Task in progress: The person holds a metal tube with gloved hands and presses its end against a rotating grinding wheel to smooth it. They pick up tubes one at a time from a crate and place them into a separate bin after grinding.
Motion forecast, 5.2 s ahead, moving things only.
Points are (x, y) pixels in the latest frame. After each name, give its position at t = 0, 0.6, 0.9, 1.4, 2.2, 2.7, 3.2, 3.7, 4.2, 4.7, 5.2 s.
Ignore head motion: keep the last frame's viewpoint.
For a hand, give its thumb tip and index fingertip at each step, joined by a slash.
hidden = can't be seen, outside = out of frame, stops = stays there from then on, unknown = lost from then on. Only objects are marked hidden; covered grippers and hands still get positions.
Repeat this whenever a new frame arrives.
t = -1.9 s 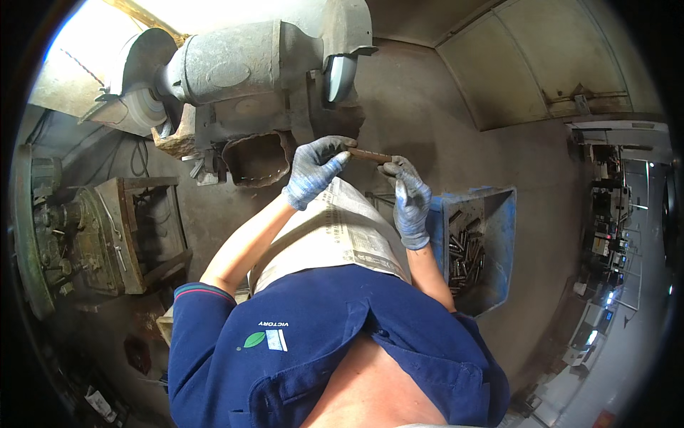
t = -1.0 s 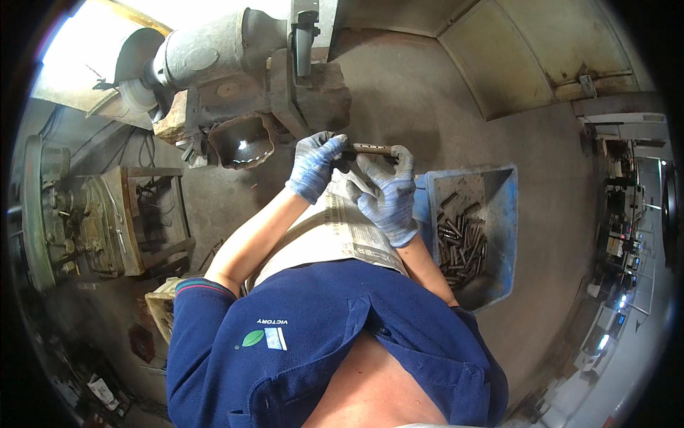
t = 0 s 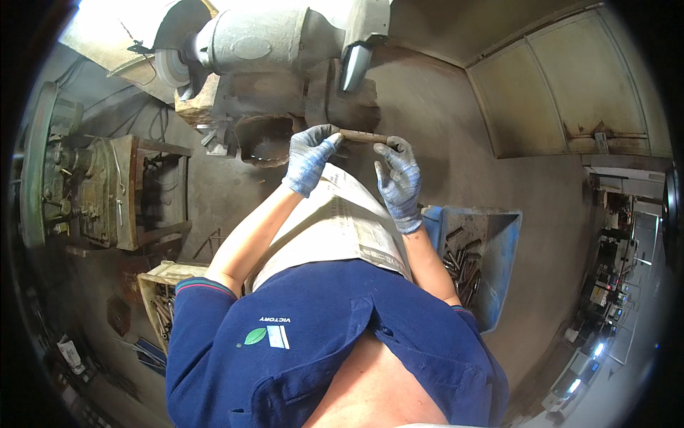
short metal tube with holes: (363, 137) (345, 102) (347, 98) (339, 97) (330, 97) (367, 128) (429, 173) hidden hidden hidden hidden
left hand: (339, 137)/(343, 133) (326, 102)/(329, 104) (328, 96)/(331, 98) (321, 93)/(324, 95) (313, 98)/(314, 99) (339, 128)/(344, 120) (354, 140)/(358, 138) (292, 166)/(295, 166) (174, 302)/(173, 299) (190, 293)/(187, 290) (168, 249)/(166, 242)
right hand: (375, 162)/(377, 147) (356, 120)/(358, 112) (356, 115)/(359, 107) (352, 111)/(352, 105) (345, 111)/(346, 105) (372, 164)/(382, 141) (426, 208)/(439, 189) (447, 196)/(449, 189) (371, 160)/(369, 154) (369, 172)/(367, 166) (335, 182)/(328, 168)

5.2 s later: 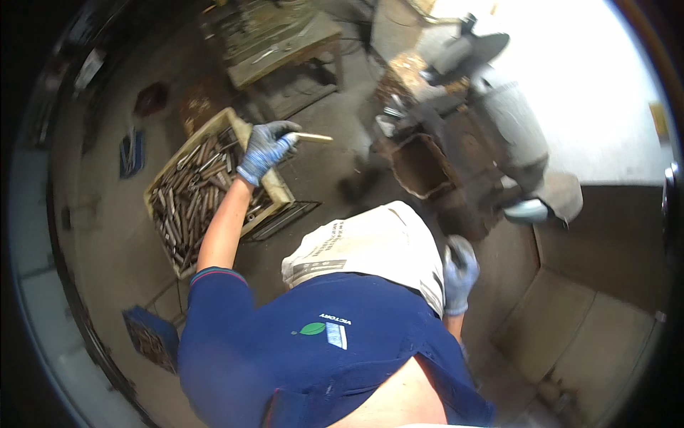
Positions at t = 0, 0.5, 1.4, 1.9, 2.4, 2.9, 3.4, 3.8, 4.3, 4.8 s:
short metal tube with holes: (311, 137) (466, 218) (479, 247) (489, 230) (494, 225) (498, 223) (490, 204) (495, 223) (488, 201) (496, 225)
left hand: (296, 135)/(300, 129) (471, 206)/(476, 202) (478, 209)/(474, 214) (480, 214)/(482, 212) (487, 212)/(488, 213) (493, 212)/(494, 213) (484, 192)/(485, 194) (492, 210)/(492, 212) (482, 188)/(483, 190) (480, 208)/(482, 206)
right hand: (447, 253)/(453, 241) (439, 246)/(452, 232) (481, 272)/(481, 263) (489, 256)/(491, 246) (491, 246)/(494, 239) (499, 243)/(500, 238) (492, 226)/(492, 220) (498, 242)/(494, 236) (493, 225)/(489, 217) (492, 254)/(502, 243)

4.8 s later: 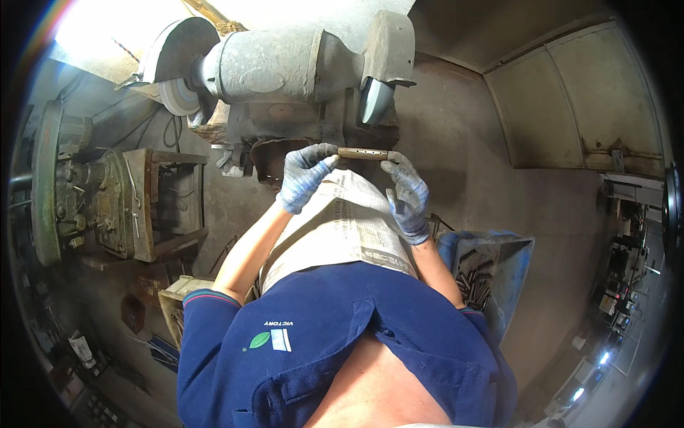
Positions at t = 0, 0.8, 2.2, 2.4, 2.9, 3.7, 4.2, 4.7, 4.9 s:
short metal tube with holes: (362, 154) (371, 150) (367, 129) (350, 125) (380, 181) hidden hidden hidden hidden
left hand: (335, 159)/(337, 151) (350, 150)/(351, 143) (352, 126)/(353, 126) (334, 125)/(336, 124) (354, 176)/(358, 165) (262, 175)/(264, 171) (196, 243)/(198, 241) (201, 331)/(196, 332) (207, 321)/(207, 328)
right hand: (383, 185)/(383, 164) (389, 179)/(390, 162) (386, 142)/(381, 137) (369, 140)/(368, 134) (375, 229)/(396, 198) (457, 287)/(473, 288) (379, 213)/(375, 206) (346, 197)/(341, 193) (348, 199)/(344, 195)

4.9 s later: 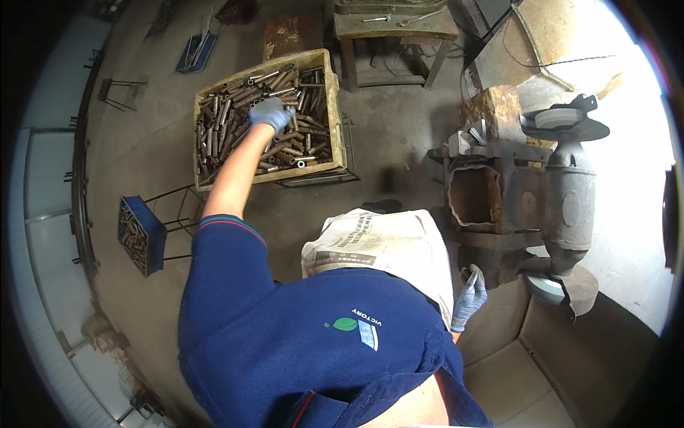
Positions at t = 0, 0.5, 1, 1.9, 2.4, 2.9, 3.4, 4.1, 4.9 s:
short metal tube with holes: hidden (313, 108) (486, 232) (510, 290) (512, 284) (517, 283) (519, 267) (516, 272) (522, 281)
left hand: (291, 111)/(278, 111) (314, 100)/(320, 90) (468, 240)/(494, 229) (510, 270)/(511, 269) (513, 269)/(514, 269) (518, 271)/(517, 272) (520, 257)/(520, 258) (519, 260)/(518, 261) (515, 263)/(518, 261)
right hand: (474, 273)/(472, 266) (467, 276)/(469, 269) (464, 262)/(479, 250) (497, 310)/(505, 306) (498, 303)/(505, 298) (506, 298)/(510, 297) (509, 284)/(512, 281) (509, 290)/(508, 283) (505, 299)/(519, 299)

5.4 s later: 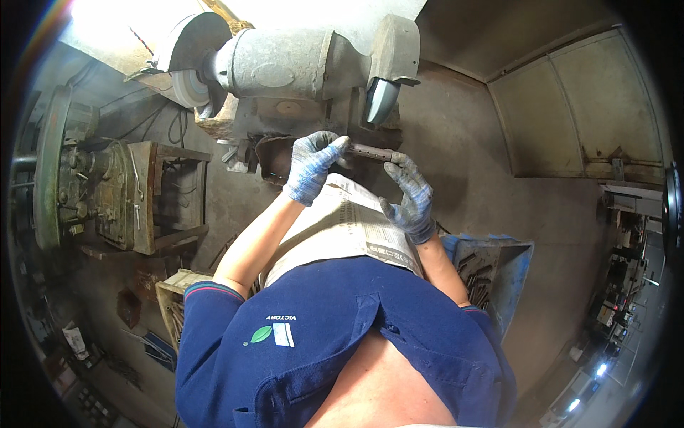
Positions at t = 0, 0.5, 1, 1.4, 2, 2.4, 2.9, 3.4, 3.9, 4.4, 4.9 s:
short metal tube with holes: (369, 152) (371, 138) (367, 127) (377, 131) (352, 123) (375, 168) (454, 230) hidden hidden hidden hidden
left hand: (347, 143)/(347, 147) (351, 137)/(353, 137) (352, 124)/(354, 126) (361, 126)/(364, 128) (337, 123)/(339, 123) (350, 164)/(354, 155) (347, 178)/(349, 173) (218, 234)/(219, 232) (202, 319)/(198, 319) (202, 315)/(200, 314) (186, 273)/(189, 262)
right hand: (379, 195)/(388, 165) (391, 160)/(389, 148) (382, 146)/(383, 138) (395, 144)/(391, 139) (373, 141)/(368, 132) (381, 206)/(389, 184) (450, 254)/(457, 240) (454, 223)/(456, 215) (374, 192)/(370, 184) (379, 203)/(376, 195) (318, 221)/(303, 214)

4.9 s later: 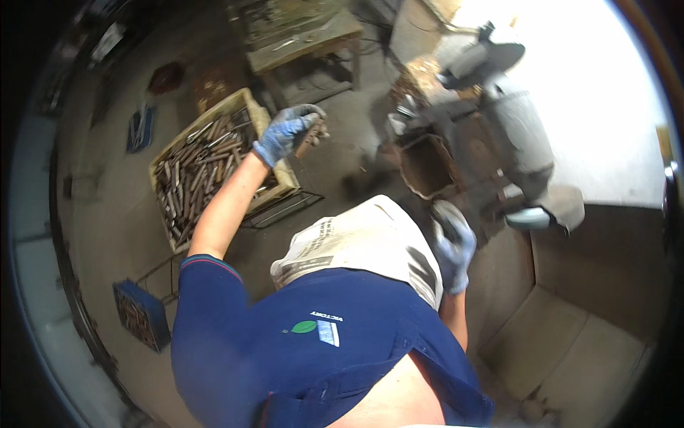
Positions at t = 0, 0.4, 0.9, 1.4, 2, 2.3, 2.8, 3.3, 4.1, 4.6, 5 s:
short metal tube with holes: (309, 140) (428, 197) (460, 213) (489, 226) (500, 228) (500, 228) (497, 223) (495, 219) (494, 209) (502, 230) (503, 235)
left hand: (314, 117)/(323, 116) (453, 195)/(457, 195) (484, 218)/(479, 221) (478, 213)/(481, 209) (495, 213)/(494, 215) (496, 213)/(496, 216) (494, 211)/(495, 214) (494, 206)/(493, 209) (487, 195)/(488, 197) (495, 207)/(493, 211) (501, 212)/(496, 216)
right hand: (439, 224)/(440, 208) (434, 218)/(443, 207) (466, 238)/(468, 229) (497, 257)/(492, 244) (483, 247)/(499, 242) (491, 248)/(498, 242) (492, 244)/(496, 238) (491, 239)/(493, 234) (491, 234)/(493, 226) (484, 258)/(499, 248) (485, 262)/(499, 252)

